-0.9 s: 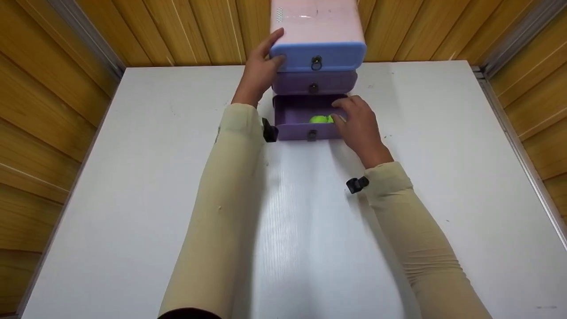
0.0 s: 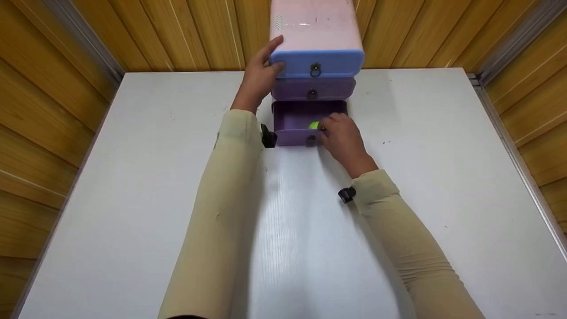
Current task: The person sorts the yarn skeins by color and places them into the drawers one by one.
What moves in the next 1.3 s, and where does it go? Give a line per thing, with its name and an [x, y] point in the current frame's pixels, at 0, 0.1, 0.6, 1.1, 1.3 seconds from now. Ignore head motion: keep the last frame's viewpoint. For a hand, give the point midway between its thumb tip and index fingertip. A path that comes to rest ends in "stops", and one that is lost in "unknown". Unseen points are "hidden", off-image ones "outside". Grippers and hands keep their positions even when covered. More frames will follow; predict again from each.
purple plastic drawer with ring pull: [308, 128] [308, 127] [307, 122] [305, 117] [305, 116]
right hand: [324, 133] [324, 132] [322, 123] [320, 115] [321, 113]

